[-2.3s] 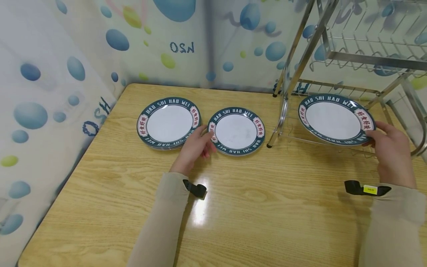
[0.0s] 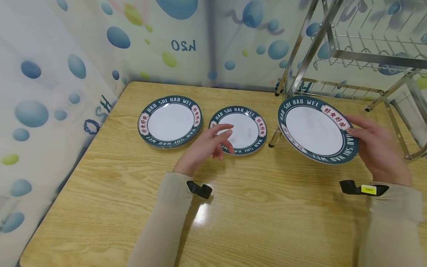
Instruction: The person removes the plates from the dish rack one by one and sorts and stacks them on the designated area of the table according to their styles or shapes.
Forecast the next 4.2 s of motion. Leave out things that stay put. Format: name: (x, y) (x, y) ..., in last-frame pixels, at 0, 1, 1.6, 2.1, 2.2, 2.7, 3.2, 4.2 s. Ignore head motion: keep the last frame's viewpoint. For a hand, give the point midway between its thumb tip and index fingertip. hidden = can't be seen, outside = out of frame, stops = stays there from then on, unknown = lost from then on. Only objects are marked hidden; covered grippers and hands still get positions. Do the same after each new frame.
white plate with teal lettered rim: (317, 130) (294, 131) (283, 130) (274, 128) (273, 128) (266, 127) (259, 125) (251, 124)
left hand: (229, 129) (238, 127) (239, 121) (232, 119) (231, 119) (227, 119) (221, 117) (215, 118)
right hand: (343, 121) (320, 120) (311, 118) (304, 118) (302, 118) (297, 117) (290, 119) (278, 125)

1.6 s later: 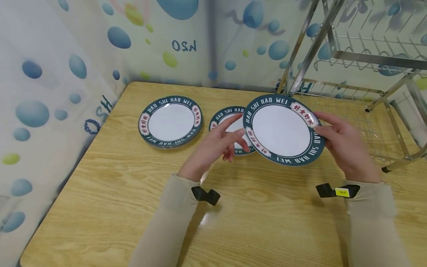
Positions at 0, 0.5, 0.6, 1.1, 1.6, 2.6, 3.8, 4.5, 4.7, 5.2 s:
white plate with teal lettered rim: (283, 130) (275, 129) (273, 128) (266, 127) (260, 126) (252, 124) (241, 127) (239, 128) stops
left hand: (240, 121) (233, 119) (232, 119) (228, 119) (222, 117) (216, 118) (208, 122) (207, 124) stops
right hand: (311, 119) (304, 118) (303, 118) (297, 117) (291, 119) (279, 126) (263, 138) (256, 140) stops

